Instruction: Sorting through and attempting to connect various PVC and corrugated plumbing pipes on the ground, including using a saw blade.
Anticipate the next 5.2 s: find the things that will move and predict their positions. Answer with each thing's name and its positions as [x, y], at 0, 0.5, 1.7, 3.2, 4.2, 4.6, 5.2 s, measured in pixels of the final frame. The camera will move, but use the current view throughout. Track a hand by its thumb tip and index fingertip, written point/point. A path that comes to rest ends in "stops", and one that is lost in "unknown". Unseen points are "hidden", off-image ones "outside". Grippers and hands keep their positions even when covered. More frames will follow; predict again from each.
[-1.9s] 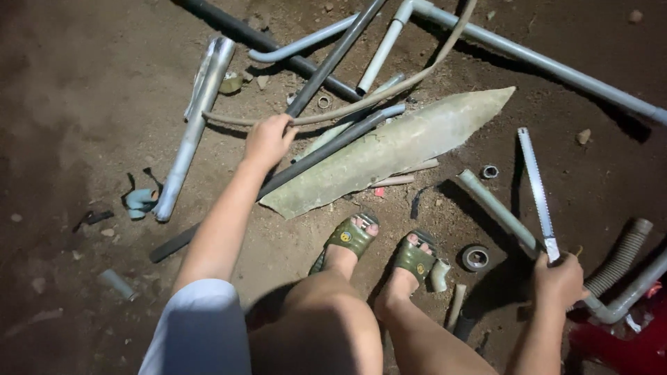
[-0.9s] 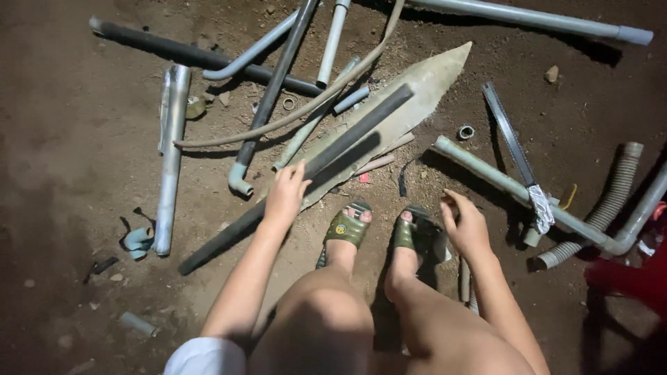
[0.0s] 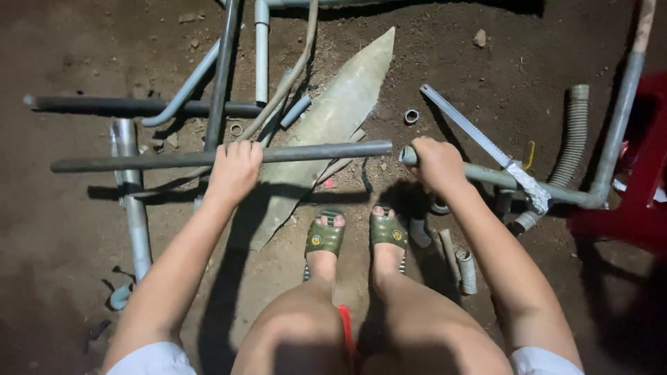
straight dark gray pipe: [221, 158] [230, 145] [233, 127] [400, 212] [423, 188] [433, 189] [432, 188]
L-shaped gray-green PVC pipe: [532, 189] [549, 190] [540, 198] [490, 165] stops
long dark pipe with light blue elbow: [222, 78] [222, 78] [222, 78] [222, 78] [243, 78] stops
left hand: [254, 151]/[251, 151] [265, 146]/[265, 142] [267, 137]/[268, 130] [177, 226]/[193, 226] [226, 167]/[235, 165] [235, 158]/[242, 157] [233, 156]/[242, 155]
right hand: [414, 172]/[417, 154] [423, 175]/[426, 164] [419, 184]/[415, 171] [426, 225]/[436, 205] [470, 197]/[481, 180] [483, 209]/[496, 190] [481, 211]/[500, 200]

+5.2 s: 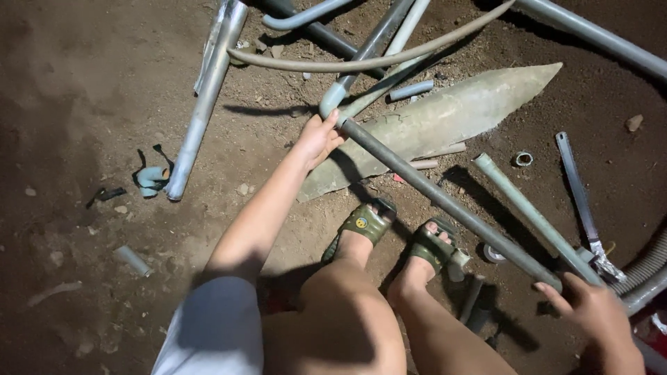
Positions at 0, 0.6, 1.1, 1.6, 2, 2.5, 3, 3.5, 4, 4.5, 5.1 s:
straight dark gray pipe: [500, 242] [499, 242] [498, 239] [502, 243] [488, 220] [488, 222] [484, 228] [519, 242] [523, 257] [518, 261] [495, 267]
long dark pipe with light blue elbow: [379, 35] [377, 40] [373, 37] [318, 22] [328, 11] [340, 7] stops
short blue-green PVC pipe: [379, 89] [379, 89] [379, 89] [379, 89] [379, 89] [383, 95] [384, 94] [332, 139] [288, 123] [282, 99] [308, 47]
left hand: [335, 112]/[339, 115] [336, 117]/[338, 119] [331, 116]/[333, 120] [272, 78]/[282, 82] [287, 81]/[285, 67] [340, 110]/[331, 117] [335, 131]/[333, 123] [275, 135]/[277, 122] [231, 118]/[227, 107] [235, 120]/[230, 104] [331, 79]/[344, 93]
right hand: [540, 291]/[564, 291] [542, 280]/[560, 284] [538, 282]/[567, 285] [523, 276]/[550, 278] [504, 259]/[520, 266] [504, 265]/[516, 268] [500, 267]/[518, 267] [542, 292]/[566, 278] [568, 312]/[587, 294] [567, 305]/[580, 301] [533, 306]/[548, 302]

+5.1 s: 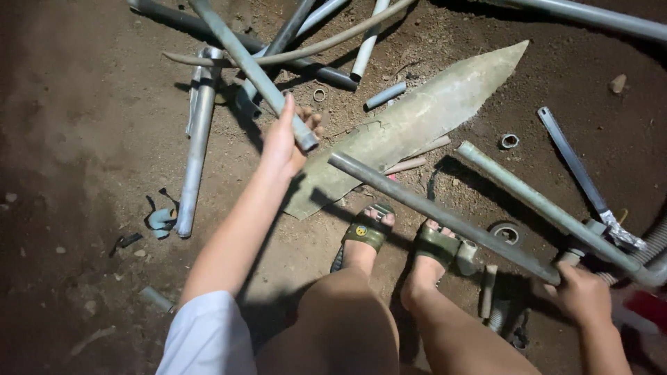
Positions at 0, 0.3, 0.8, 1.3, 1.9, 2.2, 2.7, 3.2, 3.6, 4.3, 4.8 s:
straight dark gray pipe: [500, 248] [497, 243] [497, 245] [494, 248] [494, 242] [493, 237] [486, 238] [480, 232] [470, 229] [502, 218] [482, 212]
short blue-green PVC pipe: [253, 73] [264, 67] [236, 69] [245, 69] [246, 66] [211, 66] [223, 62] [199, 67] [206, 63] [314, 53] [335, 61]
left hand: [287, 97]/[302, 107] [295, 94]/[317, 104] [284, 94]/[301, 104] [287, 93]/[303, 102] [289, 91]/[306, 96] [286, 87]/[298, 95] [291, 84]/[289, 85] [263, 79]/[277, 78] [283, 79]/[288, 89] [318, 118]/[310, 119] [307, 139]/[294, 127]
right hand: [547, 282]/[561, 275] [550, 286]/[558, 273] [550, 286]/[558, 275] [542, 293]/[549, 270] [544, 291]/[551, 274] [545, 287]/[553, 275] [540, 291]/[551, 266] [539, 284]/[545, 265] [523, 282]/[534, 256] [525, 267]/[541, 248] [512, 267]/[528, 257]

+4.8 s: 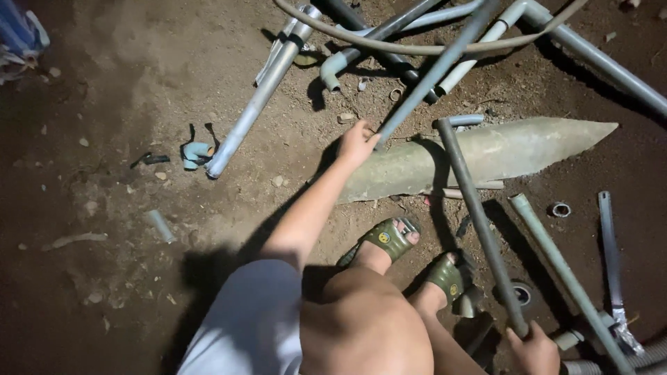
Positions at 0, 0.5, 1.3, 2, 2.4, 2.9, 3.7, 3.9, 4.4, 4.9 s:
straight dark gray pipe: [500, 273] [501, 268] [529, 253] [509, 276] [495, 272] [487, 270] [420, 160] [396, 163] [359, 166] [361, 167]
short blue-green PVC pipe: [432, 76] [459, 111] stops
gray corrugated hose: [648, 359] [648, 359] [648, 359] [648, 359] [648, 359] outside outside outside outside outside
left hand: [376, 136]/[368, 120] [359, 130]/[359, 138] [408, 171]/[405, 161] [357, 153]/[352, 150] [374, 175]/[376, 168] [462, 221]/[482, 222] [388, 140]/[398, 131] [337, 141]/[352, 126] [307, 148]/[320, 134] [316, 154]/[328, 138]
right hand: [510, 335]/[527, 333] [512, 331]/[531, 327] [550, 321]/[573, 313] [546, 354]/[558, 350] [528, 364]/[553, 363] outside outside [633, 348]/[642, 341] [612, 315]/[601, 303] [587, 296]/[579, 294]

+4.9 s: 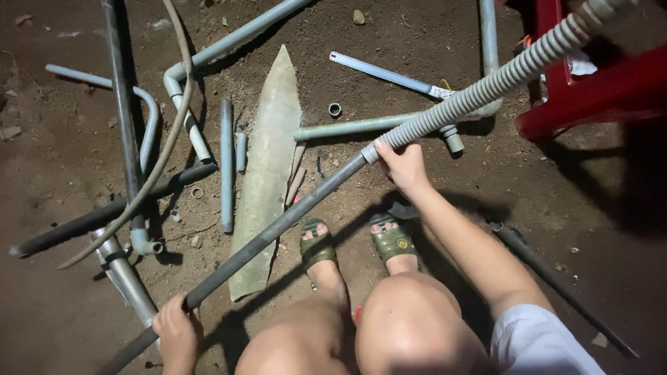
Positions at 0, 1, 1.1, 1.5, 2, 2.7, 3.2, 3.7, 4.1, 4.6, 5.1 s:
straight dark gray pipe: [229, 269] [256, 269] [256, 273] [250, 272] [231, 275] [224, 227] [214, 242] [233, 239] [227, 239] [201, 247] [194, 247]
gray corrugated hose: [495, 85] [419, 64] [423, 60] [442, 68] [417, 66] [434, 116] [447, 119] [469, 109] [460, 99] [458, 109] [451, 101]
left hand: [193, 310]/[181, 294] [221, 315]/[218, 292] [227, 318]/[223, 295] [221, 314]/[217, 292] [200, 315]/[196, 289] [194, 269]/[186, 249] [177, 272]/[171, 250] [190, 274]/[182, 259] [192, 266]/[184, 253] [164, 266]/[162, 254] [151, 272]/[148, 255]
right hand: [380, 146]/[380, 149] [368, 146]/[372, 140] [368, 147]/[372, 140] [370, 142]/[371, 137] [383, 131]/[394, 124] [435, 135]/[443, 108] [402, 126]/[390, 115] [417, 143]/[393, 126] [409, 152]/[386, 136] [416, 151]/[386, 136] [396, 147]/[375, 130]

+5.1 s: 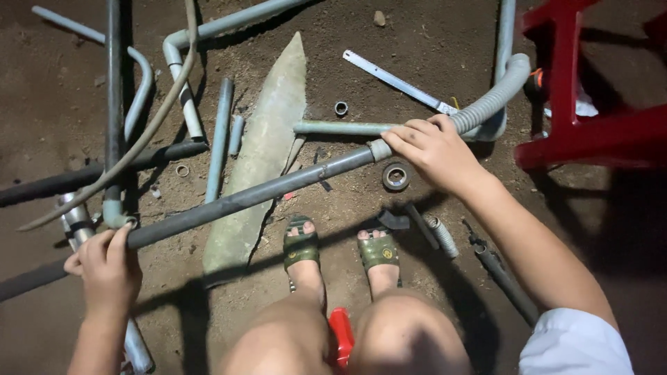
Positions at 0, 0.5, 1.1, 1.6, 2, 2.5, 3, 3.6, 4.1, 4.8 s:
straight dark gray pipe: [179, 223] [173, 232] [166, 234] [179, 235] [154, 259] [96, 243] [60, 262] [15, 249] stops
L-shaped gray-green PVC pipe: [380, 130] [380, 130] [380, 130] [380, 130] [380, 130] [380, 130] [380, 130] [380, 130] [380, 130] [430, 129]
gray corrugated hose: [471, 116] [465, 108] [463, 109] [449, 124] [487, 83] [396, 104] [437, 138] [345, 119] [264, 150] [209, 168]
left hand: [129, 242]/[128, 224] [143, 251]/[139, 232] [155, 247]/[147, 228] [173, 250]/[172, 228] [162, 294]/[157, 286] [144, 267]/[131, 267] [113, 262]/[103, 270] [224, 190]/[224, 185] [271, 136]/[263, 131] [242, 131]/[247, 118]
right hand: [404, 153]/[386, 132] [405, 148]/[384, 126] [384, 142]/[390, 141] [392, 158]/[387, 143] [423, 118]/[424, 113] [390, 169]/[381, 159] [394, 173]/[378, 159] [303, 219]/[298, 219] [289, 215]/[282, 219] [353, 142]/[344, 121]

